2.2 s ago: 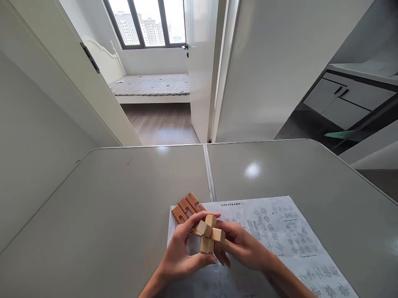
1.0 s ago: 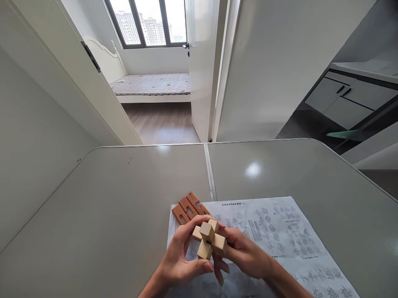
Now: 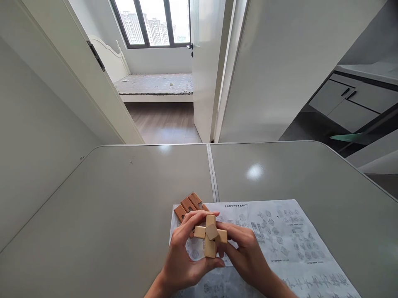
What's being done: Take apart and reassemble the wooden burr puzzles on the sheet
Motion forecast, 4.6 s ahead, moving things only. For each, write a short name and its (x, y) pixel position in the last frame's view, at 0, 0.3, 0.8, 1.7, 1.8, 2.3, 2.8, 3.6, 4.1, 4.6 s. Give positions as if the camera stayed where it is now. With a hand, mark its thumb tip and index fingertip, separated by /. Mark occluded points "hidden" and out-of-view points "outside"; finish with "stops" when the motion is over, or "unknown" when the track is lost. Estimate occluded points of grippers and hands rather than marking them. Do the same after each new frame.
light wooden burr puzzle: (211, 236) (214, 239) (214, 238) (207, 226) (206, 225) (208, 224) (202, 213) (208, 226) (209, 236) (208, 235)
left hand: (227, 267)/(213, 215) (232, 261)/(213, 220) (228, 255)/(212, 218) (218, 243)/(206, 210) (216, 240)/(206, 209) (209, 233)/(211, 207) (197, 214)/(203, 210) (213, 242)/(212, 213) (217, 273)/(213, 220) (216, 267)/(215, 224)
right hand: (216, 237)/(209, 242) (217, 236)/(212, 231) (217, 235)/(213, 233) (219, 233)/(214, 225) (218, 230)/(213, 222) (211, 231)/(213, 216) (217, 234)/(214, 225) (216, 232)/(215, 243) stops

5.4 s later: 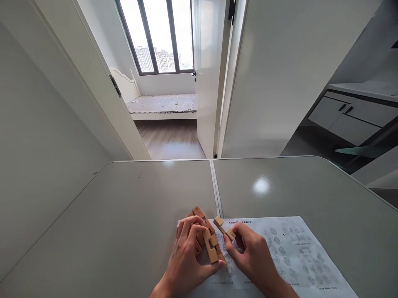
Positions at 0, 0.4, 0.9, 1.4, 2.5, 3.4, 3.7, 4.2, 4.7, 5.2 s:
light wooden burr puzzle: (213, 248) (214, 249) (215, 257) (216, 260) stops
light notched wooden piece: (225, 229) (224, 240) (227, 246) (225, 251) stops
left hand: (220, 262)/(208, 238) (221, 264)/(210, 238) (218, 269)/(214, 245) (213, 252)/(210, 228) (200, 229)/(203, 219) (189, 223)/(196, 214) (194, 224)/(197, 213) (197, 226)/(197, 213) (198, 227)/(198, 213) (201, 229)/(199, 213)
right hand: (226, 237)/(235, 246) (227, 246)/(237, 252) (228, 256)/(239, 258) (226, 243)/(241, 256) (226, 237)/(239, 254) (232, 227)/(246, 240) stops

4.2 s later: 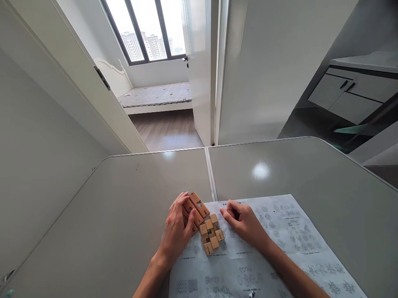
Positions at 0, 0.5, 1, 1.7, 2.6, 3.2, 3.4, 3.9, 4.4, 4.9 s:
left hand: (192, 210)/(191, 199) (192, 211)/(192, 199) (195, 212)/(193, 198) (199, 215)/(194, 199) stops

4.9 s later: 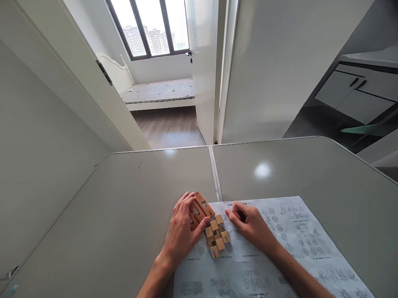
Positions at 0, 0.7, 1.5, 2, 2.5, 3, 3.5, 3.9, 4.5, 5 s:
brown slotted wooden slat: (193, 223) (196, 225) (201, 220) stops
left hand: (204, 216)/(198, 199) (209, 220)/(200, 198) (211, 214)/(202, 197) stops

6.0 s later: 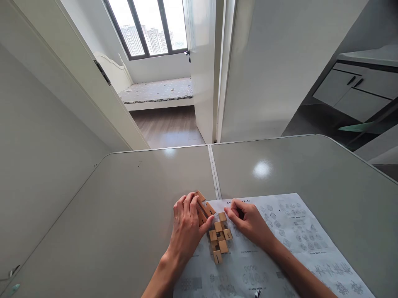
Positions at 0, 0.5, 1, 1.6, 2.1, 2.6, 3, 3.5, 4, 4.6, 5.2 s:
brown slotted wooden slat: (200, 218) (200, 221) (199, 220) (198, 219) (197, 216) (203, 219) (228, 227) (240, 221) (240, 217) (240, 211) (244, 202)
brown notched wooden slat: (202, 213) (202, 214) (203, 214) (200, 212) (199, 211) (206, 213) (232, 220) (244, 218) (246, 213) (248, 207) (252, 201)
brown notched wooden slat: (205, 204) (205, 206) (206, 206) (204, 204) (204, 203) (210, 204) (238, 211) (248, 206) (259, 204) (260, 204) (264, 199)
left hand: (210, 214)/(200, 197) (209, 215)/(201, 199) (210, 215)/(202, 200) (208, 215)/(199, 195) (208, 213)/(199, 194) (214, 215)/(204, 193) (240, 229)/(232, 198) (256, 227)/(247, 193) (274, 233)/(263, 198) (234, 209)/(229, 193) (244, 237)/(247, 231)
right hand: (226, 208)/(241, 218) (226, 208)/(241, 218) (225, 208)/(240, 219) (226, 208)/(241, 219) (225, 208)/(240, 219) (225, 208)/(240, 219) (238, 200)/(225, 208) (240, 202)/(236, 210) (238, 213)/(247, 216) (240, 205)/(239, 216) (244, 195)/(236, 201)

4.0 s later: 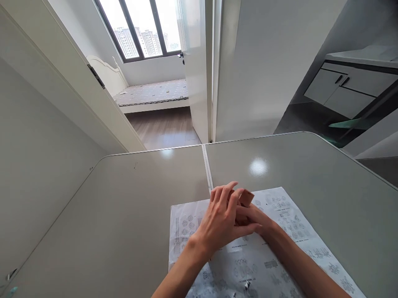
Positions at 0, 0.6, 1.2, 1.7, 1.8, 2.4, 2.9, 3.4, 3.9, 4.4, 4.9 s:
brown slotted wooden slat: (228, 211) (228, 206) (232, 198) (231, 197) (229, 200) (224, 206) (220, 206) (210, 199) (216, 210) (214, 212) (211, 210)
brown notched wooden slat: (234, 208) (236, 202) (240, 197) (239, 197) (238, 198) (235, 207) (234, 210) (239, 204) (239, 202) (237, 202) (236, 206)
brown notched wooden slat: (246, 199) (247, 199) (250, 195) (250, 194) (249, 196) (247, 202) (245, 204) (249, 193) (251, 190) (247, 189) (234, 188)
left hand: (259, 225)/(248, 193) (223, 204)/(218, 190) (233, 230)/(235, 224) (213, 221)/(228, 216) (210, 218)/(223, 213) (201, 201)/(205, 197) (224, 197)/(238, 204) (202, 186)/(215, 188) (217, 197)/(225, 200) (213, 196)/(222, 200) (212, 198)/(217, 196)
right hand: (227, 208)/(236, 211) (228, 200)/(228, 211) (232, 191)/(226, 197) (231, 193)/(225, 199) (230, 194)/(225, 202) (226, 203)/(223, 211) (225, 206)/(215, 207) (234, 186)/(228, 201) (234, 186)/(225, 191) (235, 186)/(224, 187) (233, 190)/(222, 193)

